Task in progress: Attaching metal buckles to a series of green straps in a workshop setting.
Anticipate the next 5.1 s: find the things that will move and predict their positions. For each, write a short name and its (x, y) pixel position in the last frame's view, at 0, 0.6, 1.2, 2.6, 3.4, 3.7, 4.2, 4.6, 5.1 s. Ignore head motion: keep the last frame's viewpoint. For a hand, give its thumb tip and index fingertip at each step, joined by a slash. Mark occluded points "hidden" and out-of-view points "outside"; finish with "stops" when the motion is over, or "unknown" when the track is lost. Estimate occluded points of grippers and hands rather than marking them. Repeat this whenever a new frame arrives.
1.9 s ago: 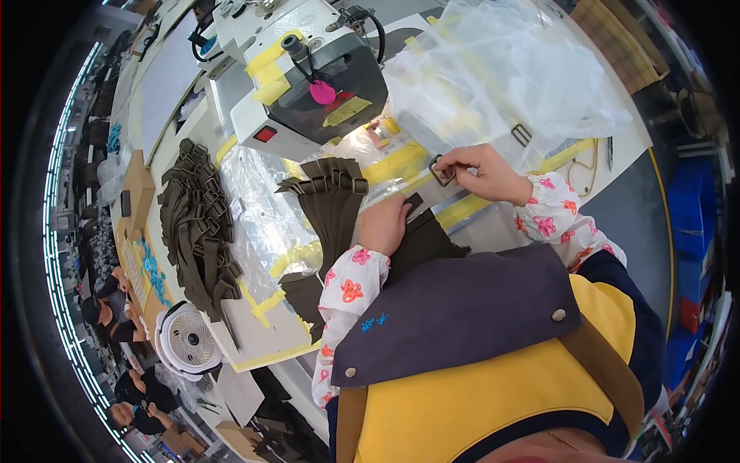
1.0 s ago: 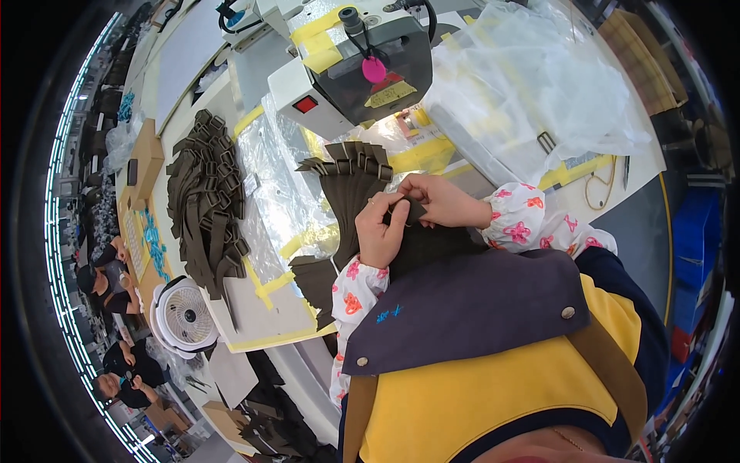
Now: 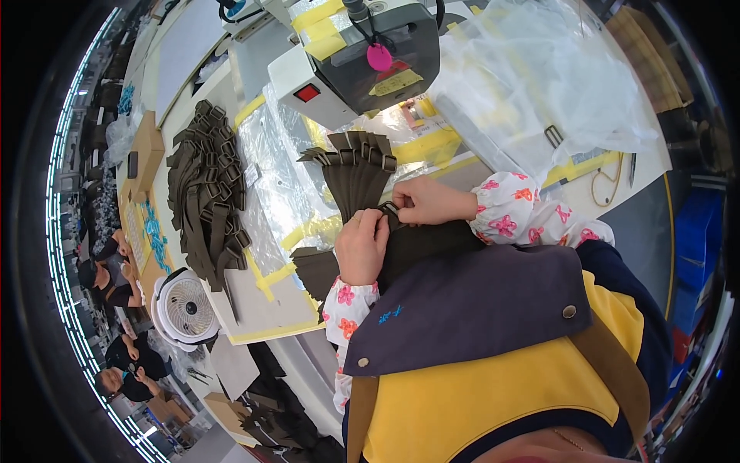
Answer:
metal slide buckle: (390, 212) (395, 212) (353, 168) (376, 174) stops
metal slide buckle: (553, 137) (553, 137) (552, 137) (448, 192) (417, 214) (408, 199) (382, 211) (383, 218) (380, 218)
olive green strap: (388, 221) (394, 215) (353, 179) (364, 188) stops
olive green strap: hidden hidden hidden (405, 203) (409, 221) (400, 204) (384, 224) (382, 226) (378, 226)
left hand: (383, 217)/(378, 215) (402, 210)/(394, 204) (370, 181)/(357, 167) (394, 198)/(394, 197) (399, 203)/(404, 205) (403, 203)/(398, 186) (373, 224)/(370, 222) (377, 222)/(371, 224) (372, 225)/(367, 226)
right hand: (402, 217)/(405, 209) (408, 205)/(412, 200) (553, 146)/(559, 137) (445, 205)/(444, 199) (421, 209)/(420, 213) (401, 189)/(398, 195) (388, 211)/(391, 210) (395, 223)/(397, 214) (391, 227)/(394, 218)

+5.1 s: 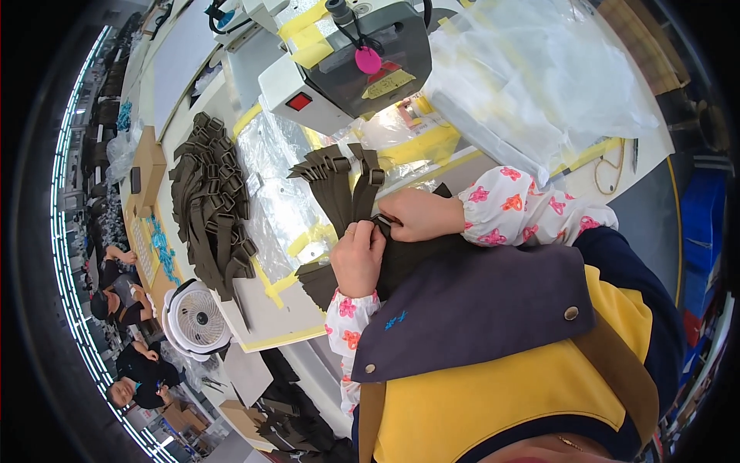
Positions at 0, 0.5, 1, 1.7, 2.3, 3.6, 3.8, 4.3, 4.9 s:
translucent plastic wrapping: (534, 83) (534, 83) (534, 83) (539, 79) (550, 102) (556, 80) stops
metal slide buckle: (383, 221) (383, 221) (384, 227) (378, 182) (378, 182) (378, 182) (378, 182) (378, 182) hidden
metal slide buckle: hidden hidden hidden hidden hidden (540, 111) (537, 109) (492, 124) (414, 180)
olive green strap: (382, 229) (381, 229) (383, 236) (370, 195) hidden hidden hidden hidden hidden
olive green strap: hidden hidden hidden hidden hidden (431, 208) (431, 208) (425, 203) (405, 198)
left hand: (376, 229)/(371, 230) (382, 225)/(377, 225) (391, 226)/(388, 223) (412, 209)/(404, 195) (450, 169)/(464, 158) (414, 220)/(409, 211) (423, 213)/(418, 207) (425, 208)/(420, 203) (392, 191)/(391, 187)
right hand: (395, 229)/(397, 221) (396, 227)/(399, 218) (400, 232)/(404, 227) (520, 170)/(526, 157) (534, 156)/(540, 137) (539, 120)/(546, 108) (537, 115)/(545, 109) (501, 124)/(499, 114) (418, 171)/(418, 173)

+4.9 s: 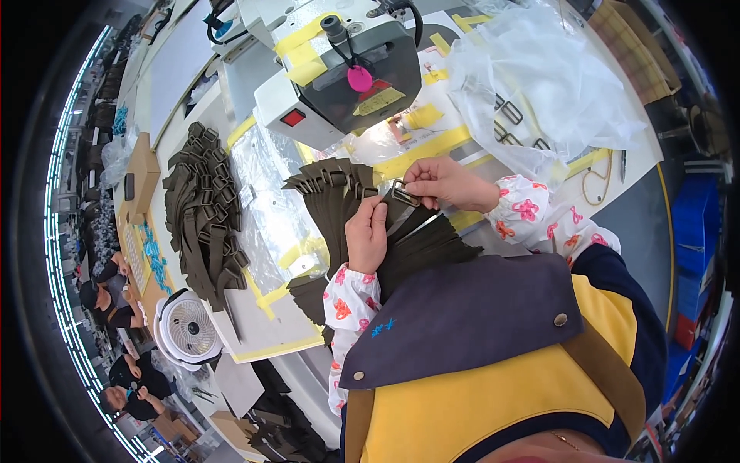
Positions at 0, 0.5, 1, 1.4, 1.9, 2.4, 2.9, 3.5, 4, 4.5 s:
metal slide buckle: (405, 193) (386, 209) (373, 229) (367, 233) (385, 201) (385, 201) hidden hidden hidden hidden
metal slide buckle: (511, 112) (511, 112) (511, 112) (511, 112) (513, 113) (503, 103) (393, 205) (384, 218) (377, 230) (382, 233)
olive green strap: (395, 211) (388, 218) (372, 241) (368, 237) (383, 207) hidden hidden hidden hidden hidden
olive green strap: hidden hidden hidden hidden hidden (418, 213) (389, 222) (388, 226) (377, 238) (380, 238)
left hand: (383, 204)/(382, 199) (378, 217)/(374, 208) (369, 236)/(364, 238) (367, 231)/(360, 222) (396, 217)/(394, 207) (412, 218)/(411, 215) (376, 216)/(377, 211) (383, 226)/(380, 220) (375, 236)/(370, 234) (379, 233)/(372, 223)
right hand: (408, 184)/(409, 186) (385, 204)/(383, 200) (383, 233)/(386, 226) (380, 233)/(383, 233) (515, 101)/(519, 97) (513, 106)/(518, 102) (392, 196)/(386, 194) (380, 212)/(381, 206) (384, 232)/(388, 224) (396, 237)/(396, 228)

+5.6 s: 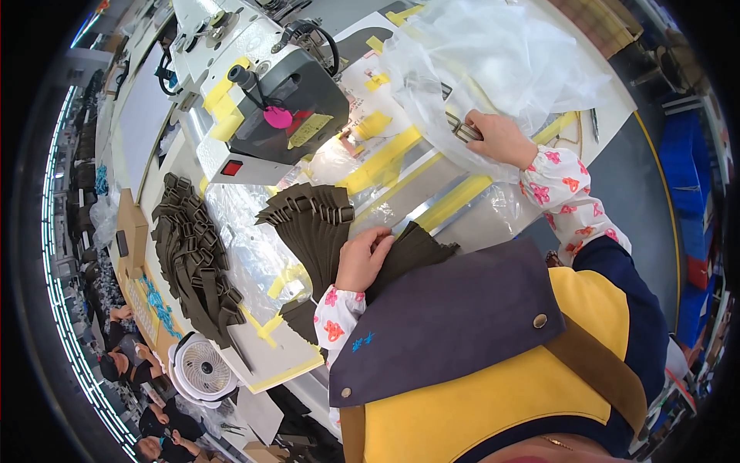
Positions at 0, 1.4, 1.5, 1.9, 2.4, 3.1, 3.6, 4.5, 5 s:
metal slide buckle: (467, 132) (368, 231) (375, 233) (378, 203) (382, 244) (353, 242) (353, 249) (352, 219) hidden
metal slide buckle: (496, 130) (496, 130) (496, 130) (496, 130) (496, 130) (496, 130) (496, 130) (500, 125) (465, 113)
olive green strap: (401, 237) (373, 248) (378, 250) (373, 250) (377, 254) (361, 250) (355, 260) (345, 236) hidden
olive green strap: hidden hidden hidden hidden hidden hidden hidden (402, 230) (363, 227)
left hand: (389, 238)/(386, 231) (359, 241)/(355, 233) (364, 240)/(361, 232) (354, 238)/(352, 233) (361, 241)/(364, 244) (353, 255)/(348, 251) (348, 255)/(344, 254) (392, 239)/(390, 234) (352, 234)/(352, 229)
right hand: (470, 141)/(474, 128) (379, 215)/(377, 209) (380, 225)/(384, 224) (379, 205)/(382, 200) (381, 239)/(382, 237) (352, 238)/(354, 237) (359, 254)/(362, 249) (504, 127)/(506, 119) (472, 116)/(473, 108)

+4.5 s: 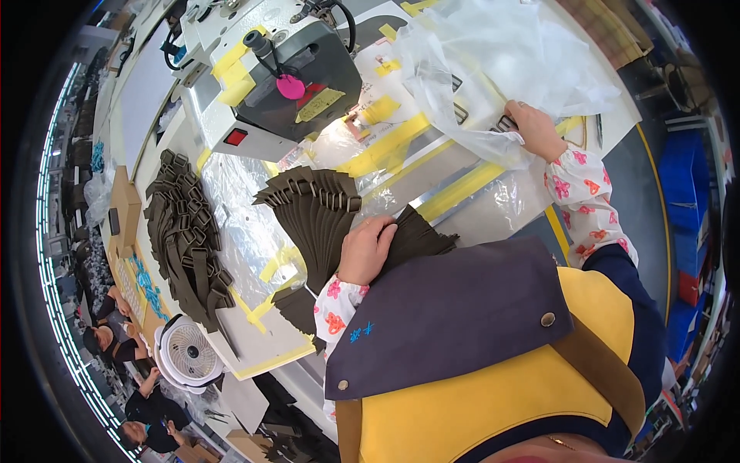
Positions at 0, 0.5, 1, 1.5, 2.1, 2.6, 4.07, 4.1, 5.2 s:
metal slide buckle: (508, 123) (477, 105) (370, 223) (361, 228) (353, 237) (361, 238) (334, 204) (334, 204) hidden
metal slide buckle: hidden hidden hidden hidden hidden hidden (470, 56) (467, 61) (358, 219)
olive green strap: (402, 219) (364, 213) (374, 231) (369, 232) (358, 245) (361, 229) (327, 222) (327, 222) hidden
olive green strap: hidden hidden hidden hidden hidden hidden (385, 212) (380, 209) (362, 227)
left hand: (393, 227)/(391, 222) (353, 218)/(354, 214) (358, 228)/(361, 222) (357, 232)/(348, 224) (352, 242)/(346, 244) (370, 240)/(367, 233) (370, 214)/(370, 210) (367, 211)/(366, 206) (358, 226)/(354, 218)
right hand: (512, 125)/(515, 117) (485, 108)/(487, 101) (369, 209)/(373, 216) (360, 218)/(361, 220) (366, 239)/(368, 233) (381, 226)/(378, 218) (470, 60)/(471, 59) (473, 61)/(472, 60) (362, 213)/(360, 214)

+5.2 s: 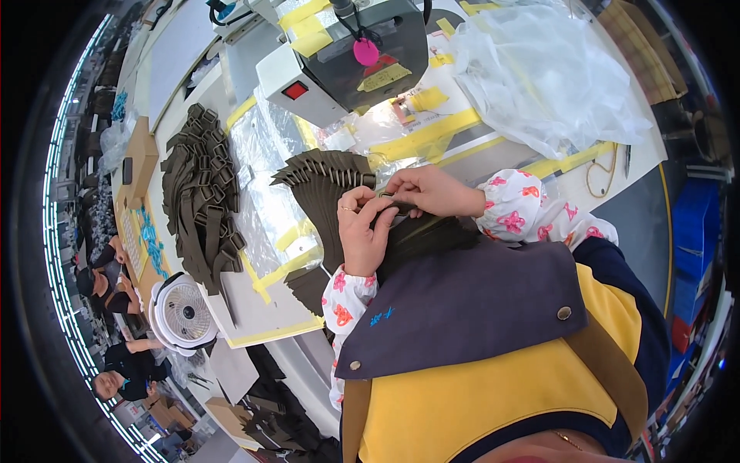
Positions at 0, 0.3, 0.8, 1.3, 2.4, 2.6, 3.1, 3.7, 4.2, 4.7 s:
metal slide buckle: (391, 201) (374, 209) (378, 221) (377, 192) (384, 192) (384, 192) (384, 192) hidden hidden hidden
metal slide buckle: hidden hidden hidden hidden (477, 96) (480, 112) (491, 110) (405, 181) (427, 187) (391, 204)
olive green strap: (397, 208) (379, 222) (378, 225) (381, 181) (378, 199) (378, 199) (378, 199) hidden hidden hidden
olive green strap: hidden hidden hidden hidden (427, 213) (427, 213) (427, 210) (410, 205) (390, 197) (400, 206)
left hand: (390, 208)/(387, 199) (368, 221)/(363, 222) (375, 219)/(368, 210) (382, 202)/(373, 189) (406, 221)/(398, 215) (416, 220)/(409, 213) (415, 216)/(412, 213) (397, 204)/(396, 200) (374, 202)/(374, 199) (374, 203)/(377, 197)
right hand: (394, 196)/(391, 197) (382, 211)/(387, 210) (388, 215)/(390, 212) (510, 73)/(515, 58) (474, 105)/(480, 90) (476, 109)/(480, 94) (491, 108)/(497, 101) (410, 174)/(409, 171) (430, 179)/(425, 174) (394, 200)/(390, 198)

